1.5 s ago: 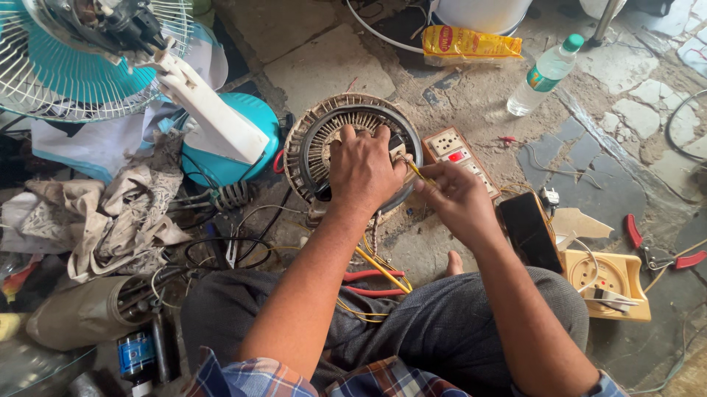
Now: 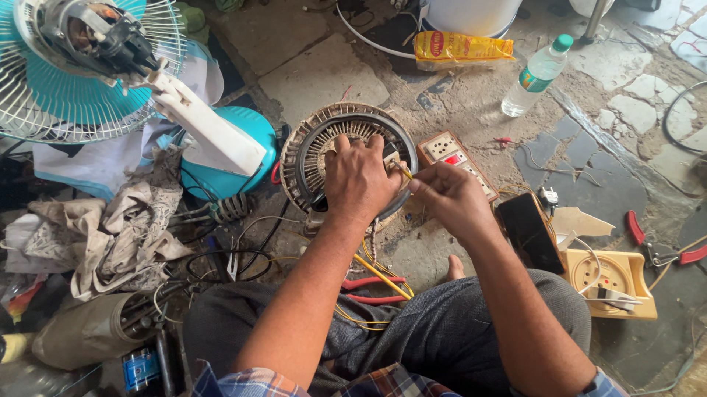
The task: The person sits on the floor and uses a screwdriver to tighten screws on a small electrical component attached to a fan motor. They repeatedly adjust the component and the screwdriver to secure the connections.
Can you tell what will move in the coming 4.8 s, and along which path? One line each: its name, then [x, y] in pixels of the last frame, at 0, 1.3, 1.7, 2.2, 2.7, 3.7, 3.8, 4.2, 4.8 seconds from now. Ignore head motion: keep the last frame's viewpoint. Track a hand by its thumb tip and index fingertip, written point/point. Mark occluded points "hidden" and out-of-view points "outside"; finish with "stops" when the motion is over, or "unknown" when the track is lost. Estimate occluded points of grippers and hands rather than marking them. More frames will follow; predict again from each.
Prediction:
old clothes iron with black handle: [387, 171] [368, 179] [376, 180] [364, 179] [356, 202] [361, 178] [361, 179] [364, 179] [373, 178]
small yellow screwdriver: [408, 173] [433, 193] [445, 183] [465, 167] [415, 175] [405, 146] [407, 146] [416, 168] [411, 162]
left hand: [405, 172]/[374, 150] [333, 175]/[321, 173] [372, 183]/[359, 155] [340, 182]/[348, 150] [338, 206]/[340, 176] [362, 161]/[362, 148] [360, 163]/[361, 150] [357, 164]/[361, 152] [363, 166]/[365, 146]
right hand: [410, 185]/[413, 182] [435, 215]/[444, 214] [431, 225]/[441, 218] [447, 186]/[460, 177] [370, 196]/[379, 163] [385, 164]/[397, 142] [388, 162]/[400, 142] [415, 174]/[408, 152] [416, 175]/[412, 158]

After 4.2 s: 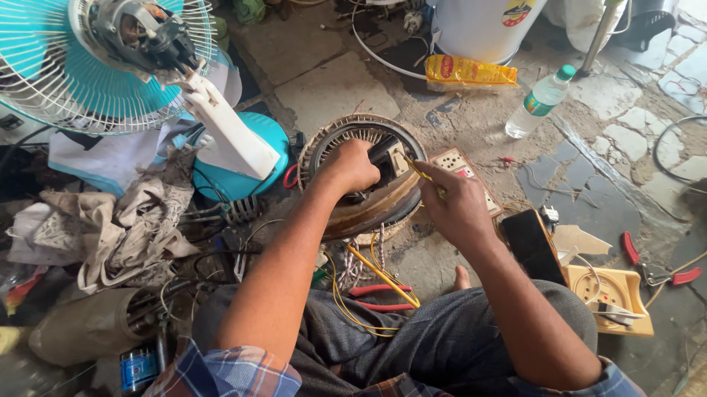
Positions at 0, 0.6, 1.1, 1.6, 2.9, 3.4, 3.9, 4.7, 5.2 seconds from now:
old clothes iron with black handle: [376, 187] [384, 187] [388, 190] [387, 196] [387, 192] [388, 188] [386, 186] [378, 197] [378, 198]
small yellow screwdriver: [426, 178] [421, 172] [433, 190] [432, 187] [419, 177] [440, 175] [444, 188] [431, 195] [441, 193]
left hand: [369, 174]/[373, 163] [375, 175]/[377, 158] [393, 184]/[382, 150] [401, 176]/[414, 157] [403, 178]/[405, 141] [407, 161]/[385, 153] [403, 155]/[384, 149] [405, 162]/[399, 155] [404, 160]/[397, 154]
right hand: [425, 183]/[419, 162] [426, 185]/[422, 169] [428, 189]/[422, 175] [429, 196]/[426, 176] [408, 180]/[413, 164] [434, 180]/[429, 161] [436, 192]/[436, 171] [426, 201]/[425, 182] [424, 194]/[430, 180]

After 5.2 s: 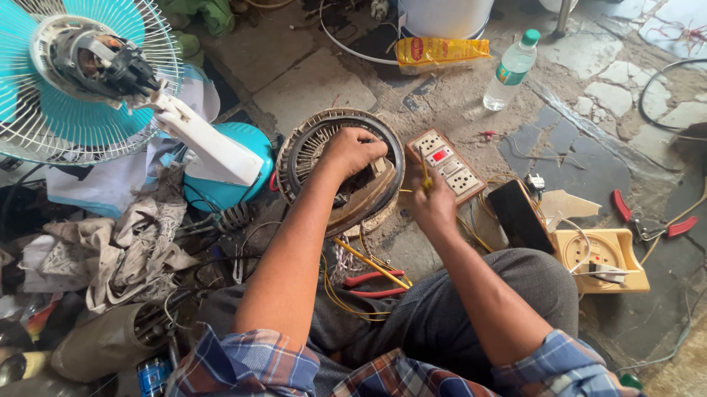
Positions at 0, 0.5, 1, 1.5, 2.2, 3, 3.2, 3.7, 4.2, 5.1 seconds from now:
old clothes iron with black handle: [362, 190] [360, 186] [360, 188] [358, 189] [360, 188] [361, 188] [360, 187] [360, 188] [367, 183] [322, 220]
small yellow screwdriver: [425, 176] [407, 155] [401, 181] [390, 174] [390, 169] [391, 169] [388, 167] [418, 190] [474, 200] [351, 361]
left hand: [383, 149]/[377, 144] [386, 172]/[370, 145] [377, 173]/[372, 145] [375, 172]/[370, 143] [378, 174]/[372, 144] [383, 173]/[375, 145] [382, 172]/[375, 145] [384, 170]/[376, 142] [384, 167]/[363, 132] outside
right hand: [409, 180]/[414, 165] [387, 169]/[389, 164] [400, 188]/[395, 171] [398, 188]/[390, 171] [393, 178]/[397, 171] [397, 176]/[400, 172] [396, 177]/[398, 169] [411, 169]/[400, 180] [474, 190]/[468, 190] [343, 366]/[339, 341]

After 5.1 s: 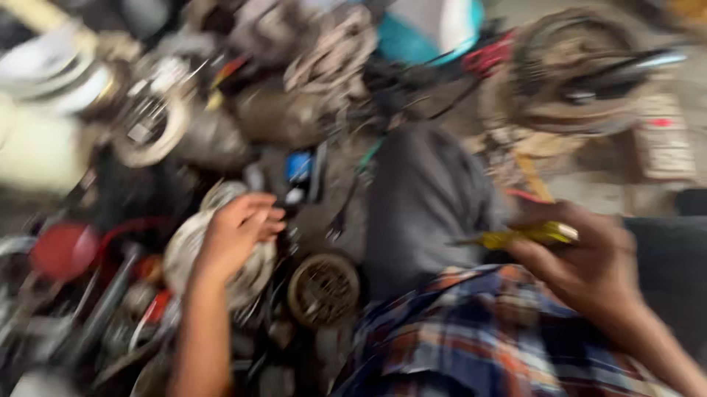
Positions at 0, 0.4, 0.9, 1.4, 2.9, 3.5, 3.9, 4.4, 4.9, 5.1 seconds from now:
long thin yellow tool with green end: [532, 176] [532, 176] [532, 176] [532, 176] [532, 176] [532, 176] [532, 176] [467, 199] [488, 190] [523, 204]
braided cord with cream plug: [473, 173] [473, 173] [473, 173] [473, 173] [473, 173] [473, 173] [473, 173] [436, 182] [564, 81] [590, 133]
left hand: [263, 213]/[273, 203] [255, 258]/[271, 255] [231, 268]/[241, 269] [258, 236]/[269, 237] [453, 168]/[454, 135] [503, 108]/[494, 85] [445, 89]/[436, 87] [436, 192]/[423, 193] [513, 89]/[532, 66] [556, 139]/[598, 124]
right hand: [513, 236]/[518, 214] [600, 163]/[602, 154] [577, 193]/[588, 187] [574, 207]/[585, 205] [504, 362]/[475, 322] [562, 172]/[609, 136] [519, 208]/[523, 187] [489, 213]/[484, 221] [512, 205]/[517, 205] [554, 178]/[601, 143]

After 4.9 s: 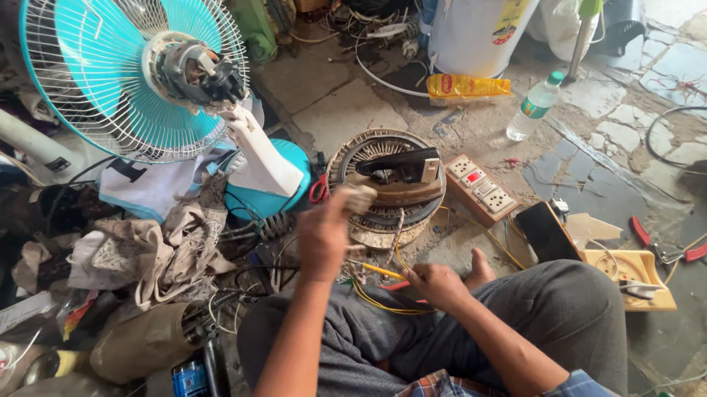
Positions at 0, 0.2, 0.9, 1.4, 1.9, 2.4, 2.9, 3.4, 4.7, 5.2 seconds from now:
old clothes iron with black handle: [398, 179] [398, 179] [378, 177] [374, 183] stops
braided cord with cream plug: [356, 201] [395, 223] [432, 158] [332, 220] stops
yellow test wire with plug: [384, 305] [384, 305] [384, 305] [384, 305] [384, 305] [387, 329] [395, 276] [373, 255] [377, 267] [372, 274]
left hand: [341, 204]/[342, 187] [390, 223]/[406, 203] [346, 182]/[334, 175] [331, 221]/[320, 204] [325, 281]/[313, 283] [350, 303]/[341, 303] [375, 323]/[364, 301] [357, 276]/[368, 277] [370, 280]/[372, 277] [370, 282]/[371, 281]
right hand: [407, 271]/[412, 268] [411, 247]/[422, 208] [430, 160]/[437, 152] [439, 203]/[441, 181] [398, 265]/[398, 261] [387, 277]/[390, 260] [393, 267]/[379, 286] [477, 226]/[476, 218] [488, 197]/[482, 191] [468, 202]/[467, 196]

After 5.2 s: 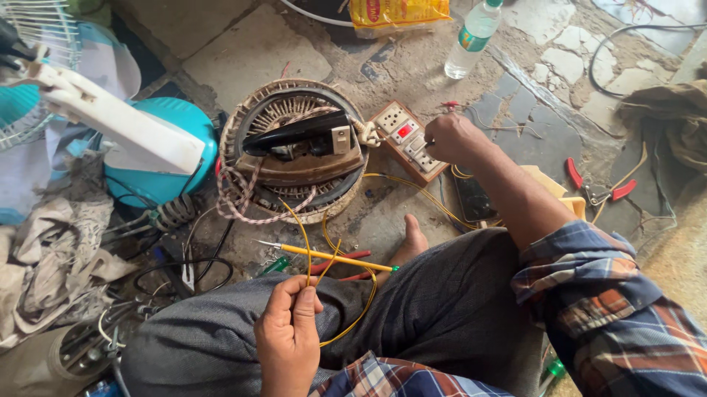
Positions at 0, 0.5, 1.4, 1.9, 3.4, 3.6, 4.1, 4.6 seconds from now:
yellow test wire with plug: [312, 278] [311, 277] [389, 208] [381, 179] [406, 175] [410, 178] [386, 172] [384, 177]
left hand: [310, 289]/[312, 284] [309, 290]/[312, 283] [380, 225]/[379, 216] [380, 192]/[379, 183] [399, 194]/[400, 184] [399, 197]/[401, 186] [381, 193]/[382, 175] [378, 196]/[379, 178]
right hand: [432, 150]/[431, 142] [434, 150]/[433, 142] [474, 138]/[459, 138] [426, 139]/[421, 132] [447, 143]/[444, 136] [449, 147]/[445, 140] [429, 142]/[423, 132] [426, 145]/[422, 137]

